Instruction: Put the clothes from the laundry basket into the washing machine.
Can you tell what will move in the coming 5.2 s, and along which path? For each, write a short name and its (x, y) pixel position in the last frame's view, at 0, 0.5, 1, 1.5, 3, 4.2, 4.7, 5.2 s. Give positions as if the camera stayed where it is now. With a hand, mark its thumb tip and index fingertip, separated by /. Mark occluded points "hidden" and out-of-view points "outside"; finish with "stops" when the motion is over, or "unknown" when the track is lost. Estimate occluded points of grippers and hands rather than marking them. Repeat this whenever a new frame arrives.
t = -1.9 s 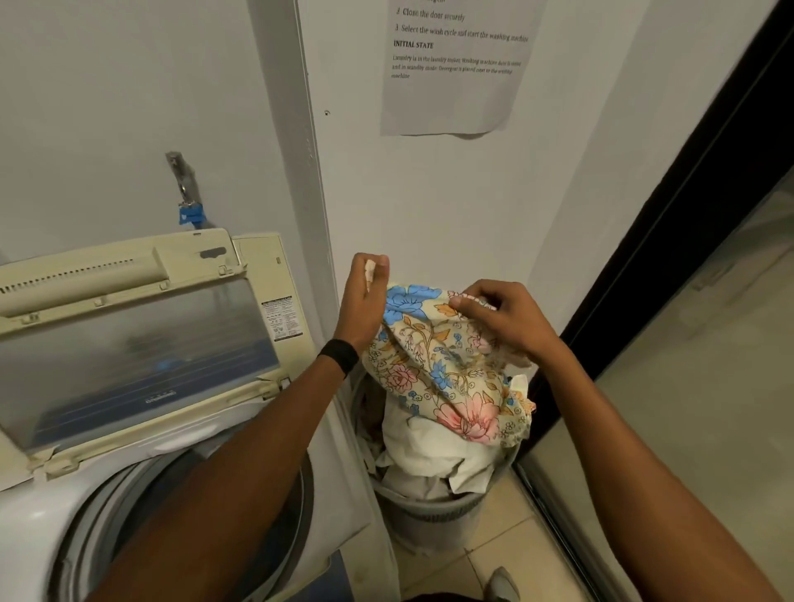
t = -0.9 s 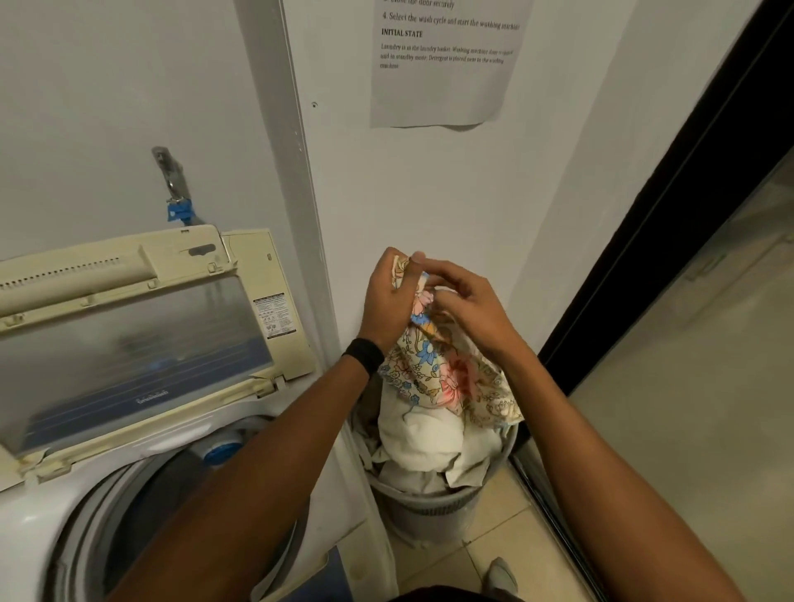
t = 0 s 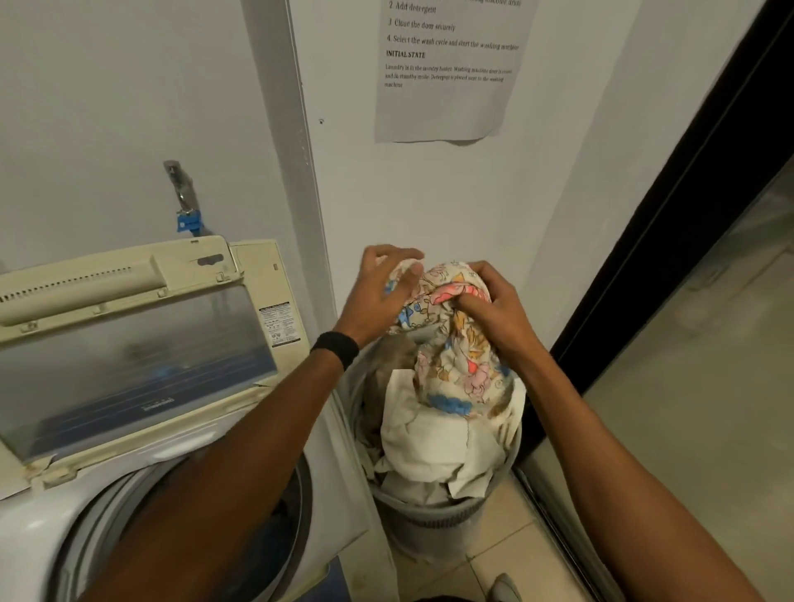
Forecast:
floral patterned cloth: (452, 333) (418, 337) (433, 291) (228, 415) (224, 534) hidden hidden hidden
white cloth: (428, 437) (428, 437) (428, 437) (428, 437) (426, 404) (442, 380) (453, 358) (453, 348)
left hand: (417, 266)/(421, 263) (376, 253)/(380, 274) (425, 277)/(433, 250) (195, 401)/(209, 395) (414, 393)/(389, 377) (426, 322)/(425, 325) (424, 306)/(410, 309) (403, 297)/(390, 308)
right hand: (449, 298)/(450, 280) (428, 348)/(429, 317) (443, 267)/(434, 269) (246, 397)/(254, 380) (441, 425)/(443, 417) (478, 328)/(473, 298) (486, 291)/(490, 291) (502, 279)/(517, 265)

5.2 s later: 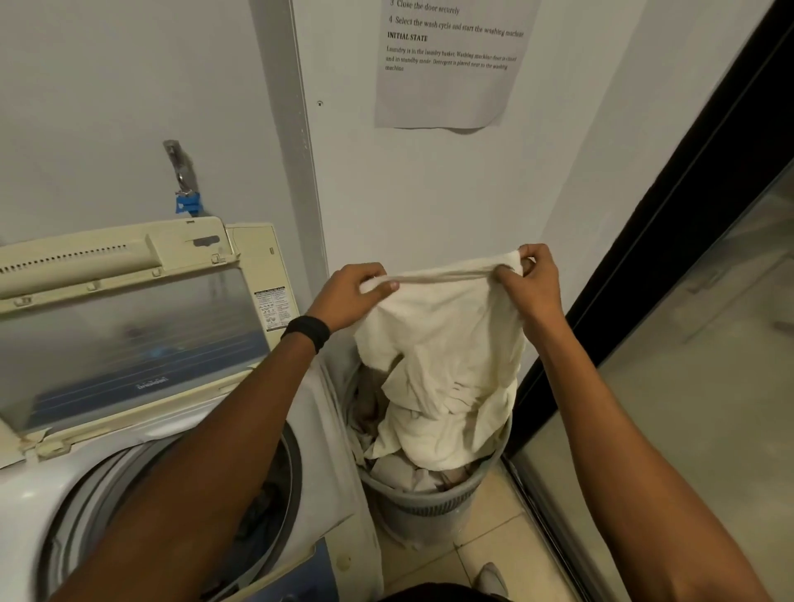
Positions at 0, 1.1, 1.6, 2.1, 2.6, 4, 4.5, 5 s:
white cloth: (440, 335) (437, 346) (440, 337) (439, 333) (433, 329) (408, 339) (416, 329) (409, 319)
left hand: (397, 285)/(384, 296) (394, 246)/(397, 276) (432, 263)/(425, 288) (439, 262)/(450, 263) (427, 262)/(416, 265) (411, 260)/(409, 276) (429, 273)/(434, 261) (413, 244)/(409, 262)
right hand: (497, 271)/(512, 257) (436, 283)/(442, 285) (440, 275)/(440, 277) (438, 269)/(441, 295) (463, 278)/(464, 260) (410, 306)/(416, 268) (443, 262)/(443, 266) (396, 336)/(421, 274)

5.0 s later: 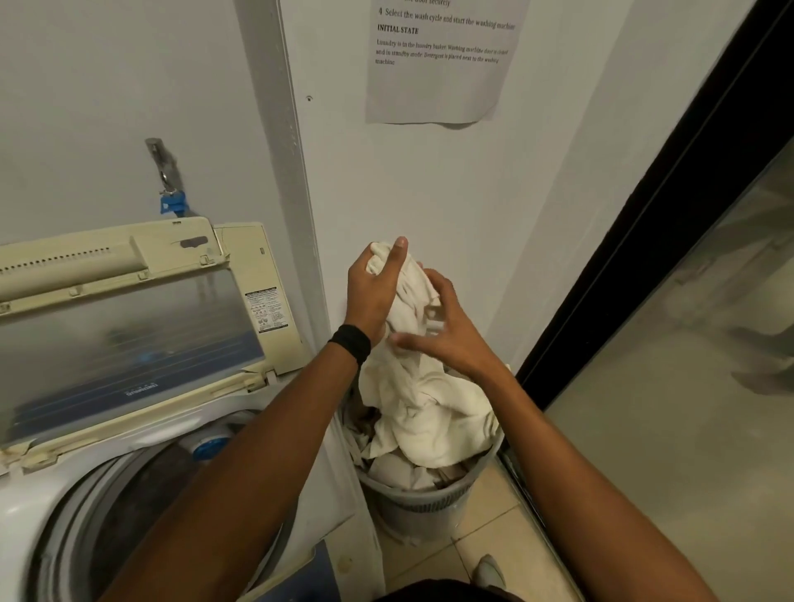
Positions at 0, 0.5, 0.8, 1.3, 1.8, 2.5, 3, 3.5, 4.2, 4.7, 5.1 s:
white cloth: (404, 317) (394, 301) (431, 304) (415, 297) (403, 262) (171, 415) (226, 506) (226, 506) (226, 506) (226, 506) hidden
white towel: (442, 425) (442, 425) (442, 425) (442, 425) (442, 425) (442, 425) (442, 425) (442, 425) (440, 405) (429, 374) (418, 399)
left hand: (408, 241)/(404, 260) (376, 216)/(363, 229) (438, 274)/(428, 240) (412, 256)/(390, 251) (399, 276)/(388, 254) (117, 467)/(84, 439) (191, 459)/(170, 422) (368, 393)/(370, 387) (436, 369)/(429, 376) (397, 373)/(397, 379) (406, 330)/(416, 319)
right hand: (393, 335)/(417, 272) (420, 351)/(424, 326) (428, 271)/(431, 240) (422, 335)/(428, 301) (414, 261)/(426, 236) (126, 452)/(142, 395) (203, 449)/(203, 440) (386, 383)/(383, 373) (417, 409)/(432, 363) (464, 313)/(456, 311) (415, 341)/(415, 286)

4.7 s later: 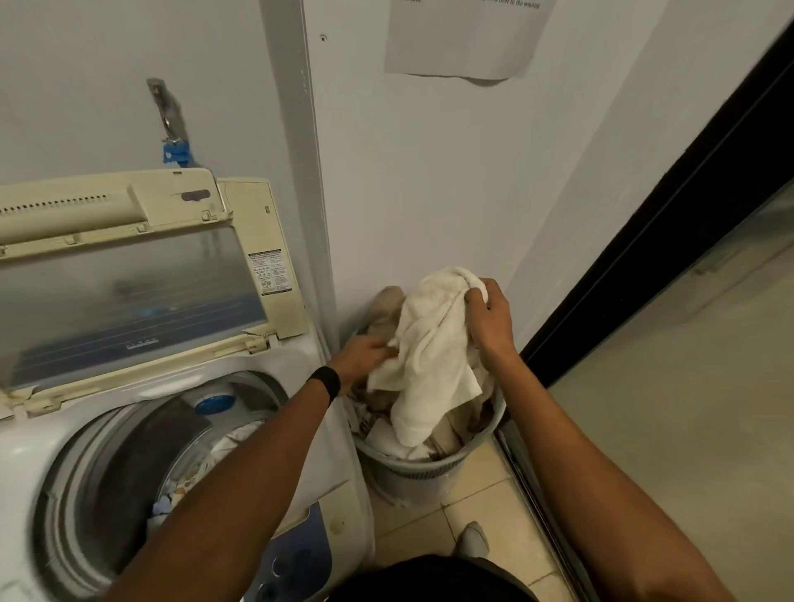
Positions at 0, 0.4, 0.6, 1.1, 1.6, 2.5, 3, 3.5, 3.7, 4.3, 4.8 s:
white towel: (434, 350) (422, 375) (425, 371) (430, 351) (435, 370) (434, 350) (429, 352) (428, 338) (427, 328) (445, 303) (465, 272)
left hand: (401, 346)/(400, 352) (413, 303)/(425, 292) (412, 297)/(411, 280) (402, 250)/(413, 253) (419, 237)/(414, 268) (440, 244)/(436, 244) (410, 221)/(401, 256) (437, 184)/(429, 210) (413, 174)/(398, 197) (443, 218)/(426, 223) (440, 262)/(423, 219)
right hand: (474, 290)/(466, 287) (422, 315)/(426, 258) (420, 297)/(423, 282) (437, 275)/(454, 280) (414, 277)/(423, 291) (444, 256)/(441, 271) (455, 263)/(454, 258) (390, 310)/(405, 277) (417, 346)/(421, 318) (431, 292)/(448, 241) (483, 230)/(486, 222)

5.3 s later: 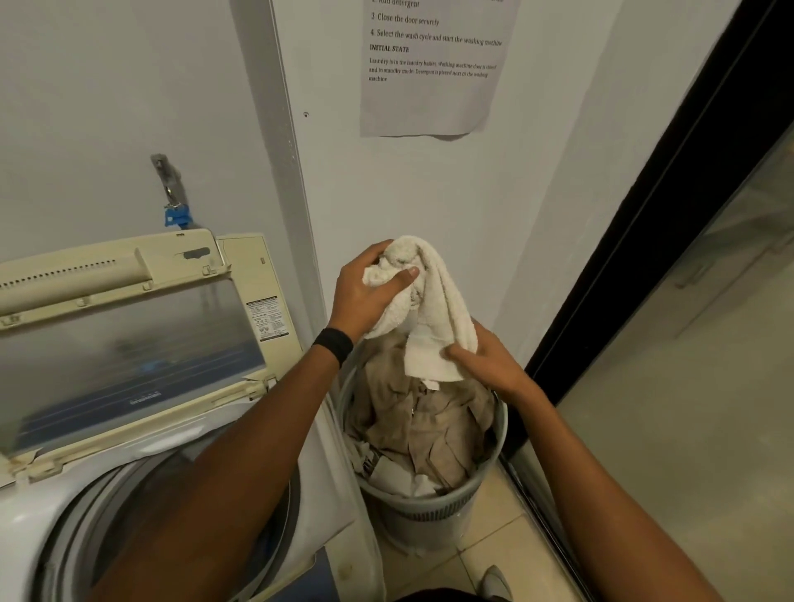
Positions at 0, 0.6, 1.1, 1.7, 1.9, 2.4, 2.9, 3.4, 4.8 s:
white towel: (427, 300) (287, 336) (153, 454) (196, 545) (196, 545) (196, 545) (196, 545) hidden hidden
beige garment: (419, 416) (419, 416) (419, 416) (419, 416) (419, 416) (419, 416) (415, 392) (411, 405) (425, 374)
left hand: (413, 270)/(401, 248) (291, 340)/(277, 320) (147, 479)/(138, 455) (226, 439)/(229, 422) (293, 405)/(295, 391) (399, 422)/(396, 399) (393, 419)/(393, 410) (398, 356)/(401, 350) (382, 279)/(381, 282)
right hand: (440, 345)/(445, 315) (307, 323)/(301, 304) (150, 471)/(157, 429) (240, 458)/(242, 445) (302, 421)/(305, 410) (440, 400)/(440, 395) (434, 410)/(430, 399) (412, 385)/(417, 361) (456, 312)/(459, 332)

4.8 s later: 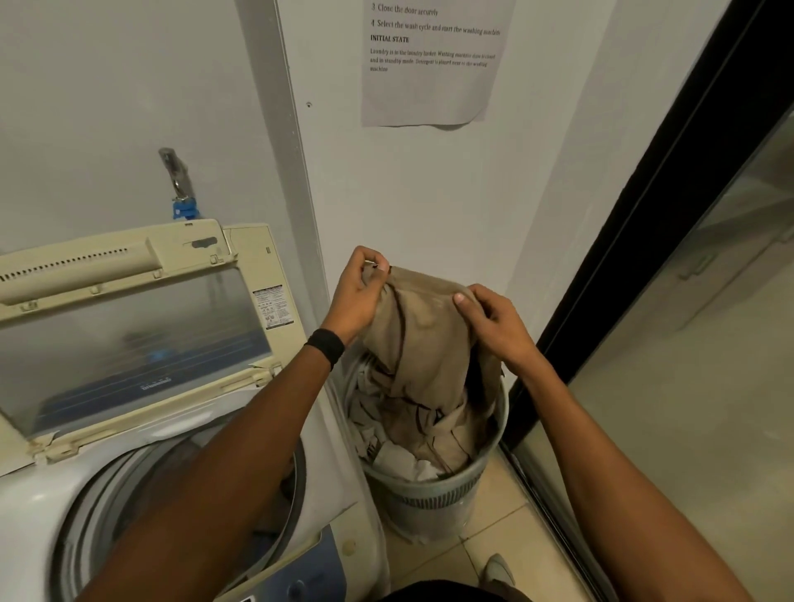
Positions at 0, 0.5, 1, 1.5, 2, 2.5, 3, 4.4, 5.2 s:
beige garment: (424, 354) (425, 377) (429, 373) (418, 367) (425, 380) (435, 375) (431, 365) (426, 357) (414, 349)
left hand: (383, 266)/(383, 269) (379, 258)/(390, 274) (412, 264)/(411, 299) (351, 249)/(371, 288) (402, 257)/(400, 292) (432, 275)/(425, 285) (396, 251)/(381, 284) (423, 266)/(402, 284) (385, 180)/(375, 195)
right hand: (456, 297)/(459, 317) (416, 321)/(441, 338) (418, 291)/(422, 307) (434, 314)/(441, 328) (409, 305)/(419, 305) (426, 290)/(423, 308) (451, 293)/(447, 298) (441, 275)/(434, 281) (407, 363)/(407, 340)

